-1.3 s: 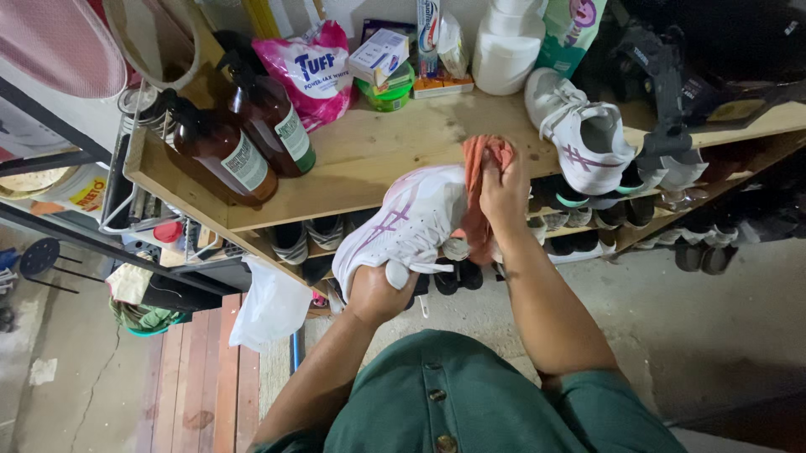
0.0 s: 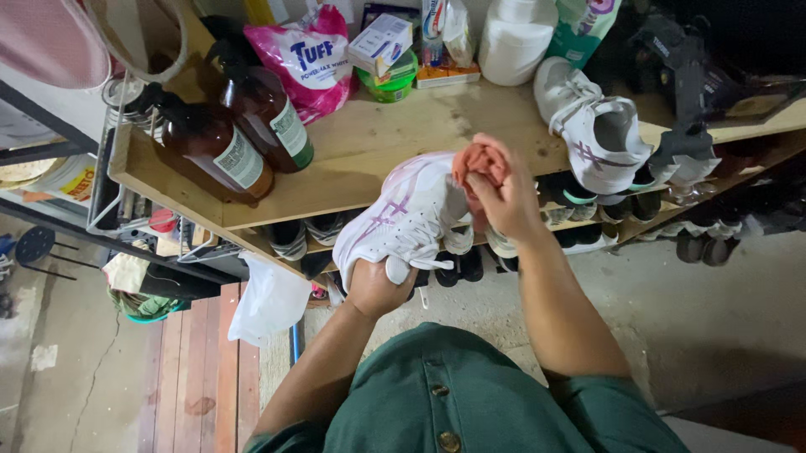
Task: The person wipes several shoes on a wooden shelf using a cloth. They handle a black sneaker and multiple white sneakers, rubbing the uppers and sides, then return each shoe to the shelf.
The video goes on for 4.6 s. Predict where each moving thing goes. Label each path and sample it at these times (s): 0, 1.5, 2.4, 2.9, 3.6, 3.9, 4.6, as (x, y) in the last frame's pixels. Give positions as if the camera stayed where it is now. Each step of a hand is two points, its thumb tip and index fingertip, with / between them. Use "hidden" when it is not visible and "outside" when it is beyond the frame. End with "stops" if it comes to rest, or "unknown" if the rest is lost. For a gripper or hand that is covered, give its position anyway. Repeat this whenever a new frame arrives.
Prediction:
white sneaker with purple stripes: (401, 220) (341, 175) (399, 210) (369, 208) (391, 183) (344, 161) (325, 168)
orange cloth: (479, 174) (450, 186) (444, 267) (435, 284) (424, 235) (416, 253) (413, 263)
left hand: (416, 265)/(417, 233) (312, 180)/(313, 165) (362, 199)/(377, 178) (347, 229)/(350, 207) (372, 237)/(384, 210) (323, 201)/(341, 175) (298, 207)/(311, 183)
right hand: (479, 175)/(478, 148) (481, 164)/(467, 142) (454, 259)/(456, 252) (459, 275)/(464, 254) (418, 269)/(467, 200) (421, 268)/(440, 230) (406, 280)/(424, 232)

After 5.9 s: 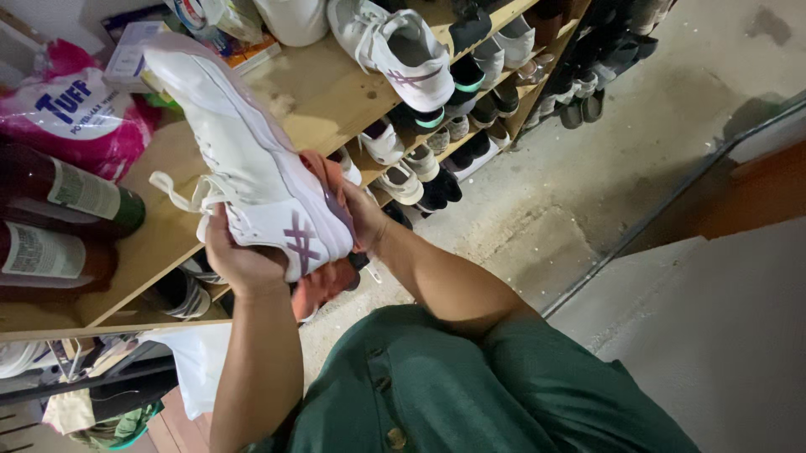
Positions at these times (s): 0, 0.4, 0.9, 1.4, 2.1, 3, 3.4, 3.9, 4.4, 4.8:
white sneaker with purple stripes: (249, 170) (233, 157) (252, 175) (254, 185) (193, 168) (224, 180) (293, 184) (426, 182) (555, 186) (593, 164)
orange cloth: (327, 239) (349, 262) (313, 174) (310, 221) (282, 251) (332, 239) (384, 266) (497, 235) (565, 215) (603, 205)
left hand: (216, 211)/(229, 177) (218, 223)/(218, 196) (245, 212)/(245, 205) (229, 219)/(237, 199) (176, 207)/(180, 181) (243, 208)/(230, 194) (360, 224)/(357, 214) (479, 222)/(478, 223) (578, 199)/(576, 205) (567, 188)/(565, 192)
right hand: (330, 171)/(299, 158) (322, 188)/(293, 224) (349, 189)/(331, 168) (327, 241)/(316, 210) (301, 257)/(287, 227) (345, 242)/(352, 225) (390, 272)/(365, 236) (477, 259)/(479, 230) (571, 251)/(569, 231) (606, 201)/(609, 202)

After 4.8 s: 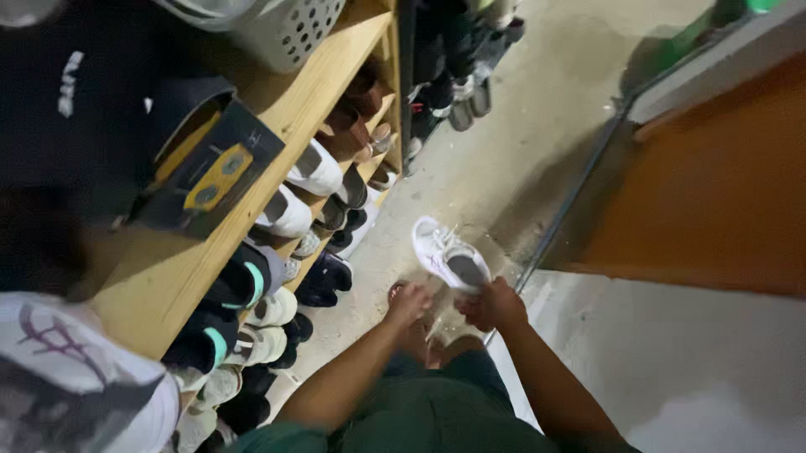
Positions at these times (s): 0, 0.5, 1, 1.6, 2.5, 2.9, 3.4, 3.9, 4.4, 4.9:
white sneaker with purple stripes: (450, 255) (427, 200) (431, 181) (397, 176) (377, 180) (409, 219) (355, 291) (339, 291) (332, 287) (333, 258)
orange cloth: (469, 308) (453, 241) (463, 217) (409, 204) (384, 201) (432, 257) (401, 293) (346, 233) (339, 234) (376, 195)
left hand: (429, 291)/(431, 289) (419, 246)/(421, 246) (425, 222)/(421, 221) (392, 200)/(387, 195) (388, 219)/(384, 211) (403, 252)/(391, 248) (368, 301)/(371, 303) (352, 310)/(340, 303) (343, 306)/(326, 303) (333, 265)/(320, 261)
right hand: (468, 308)/(477, 298) (456, 220)/(458, 214) (463, 199)/(461, 191) (411, 190)/(412, 187) (383, 188)/(384, 180) (427, 236)/(429, 232) (391, 274)/(382, 263) (341, 247)/(320, 236) (332, 244)/(327, 234) (360, 214)/(356, 209)

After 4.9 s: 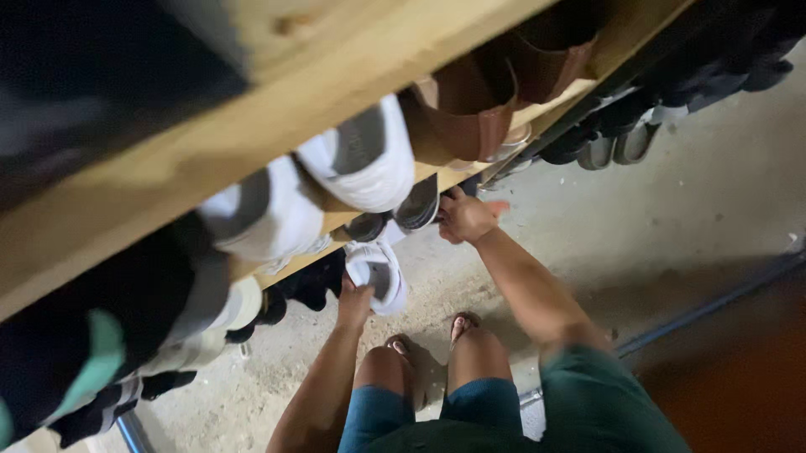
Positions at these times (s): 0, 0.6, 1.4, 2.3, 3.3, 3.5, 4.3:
white sneaker with purple stripes: (377, 273) (387, 262) (396, 265) stops
orange cloth: (485, 214) (462, 241) (503, 331) outside outside outside hidden
black sneaker: (458, 193) (466, 207) (474, 226) stops
left hand: (371, 286)/(355, 265) (367, 260)/(355, 255) (399, 297)/(373, 276) outside outside outside unknown
right hand: (447, 229)/(444, 216) (466, 231)/(468, 211) (520, 288)/(514, 289) outside outside outside unknown

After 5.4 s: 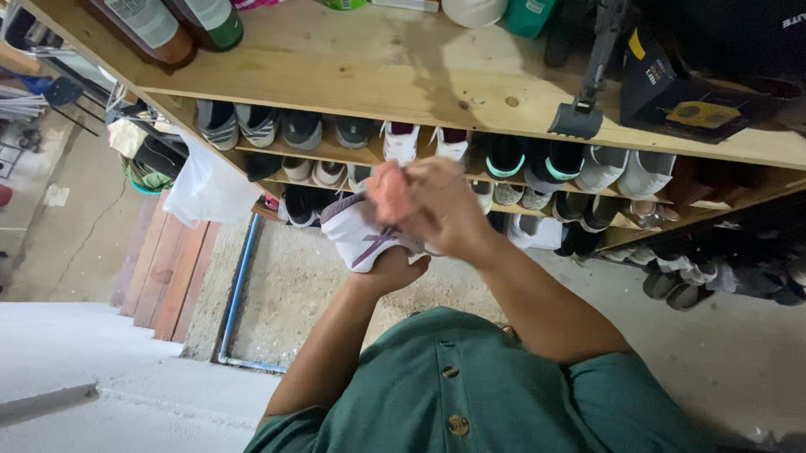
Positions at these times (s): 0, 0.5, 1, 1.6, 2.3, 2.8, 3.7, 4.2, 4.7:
white sneaker with purple stripes: (371, 229) (399, 206) (397, 219) (407, 210) (384, 227) (382, 219) (405, 216) (355, 168) (405, 209)
orange cloth: (393, 195) (374, 219) (376, 219) (377, 212) (378, 208) (384, 194) (443, 141) (393, 240) (402, 106)
left hand: (429, 259)/(423, 228) (435, 251)/(424, 216) (441, 261)/(429, 213) (436, 260)/(435, 212) (430, 263)/(426, 226) (427, 260)/(418, 224) (380, 247)/(395, 220) (295, 199)/(349, 165) (376, 222)/(402, 200)
right hand: (391, 211)/(390, 210) (383, 253)/(370, 232) (387, 229)/(384, 218) (382, 246)/(378, 241) (395, 231)/(385, 225) (404, 210)/(394, 213) (453, 134)/(451, 112) (394, 247)/(386, 223) (424, 106)/(416, 86)

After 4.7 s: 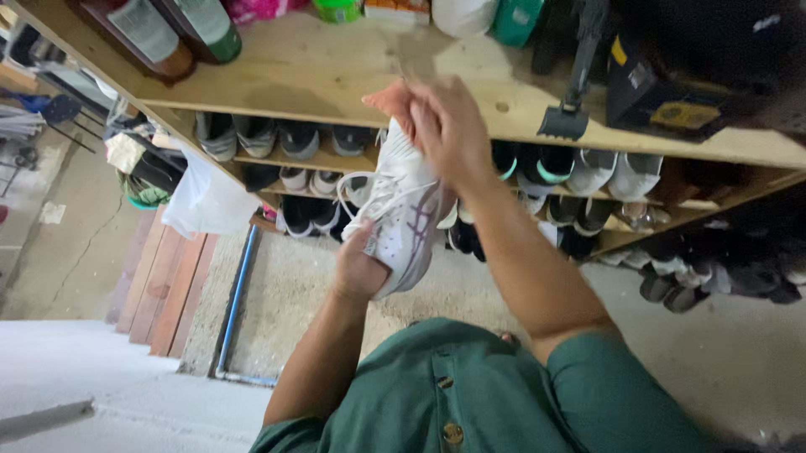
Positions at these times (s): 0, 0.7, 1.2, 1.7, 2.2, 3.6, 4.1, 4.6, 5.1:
white sneaker with purple stripes: (403, 208) (409, 205) (319, 155) (338, 157) (403, 174) (382, 219) (389, 225) (390, 211) (382, 223)
orange cloth: (398, 106) (411, 82) (403, 233) (411, 261) (412, 174) (424, 181) (418, 176) (429, 202) (386, 179)
left hand: (374, 220)/(400, 199) (364, 209)/(403, 195) (276, 182)/(298, 146) (291, 174)/(311, 140) (351, 206)/(412, 194) (433, 268)/(435, 235) (434, 275)/(426, 230) (408, 246)/(396, 211) (346, 193)/(357, 187)
right hand: (419, 106)/(411, 87) (427, 87)/(427, 77) (402, 240)/(403, 259) (424, 202)/(385, 213) (412, 193)/(410, 179) (435, 192)/(419, 189) (419, 194)/(419, 191) (409, 214)/(409, 174) (395, 208)/(389, 197)

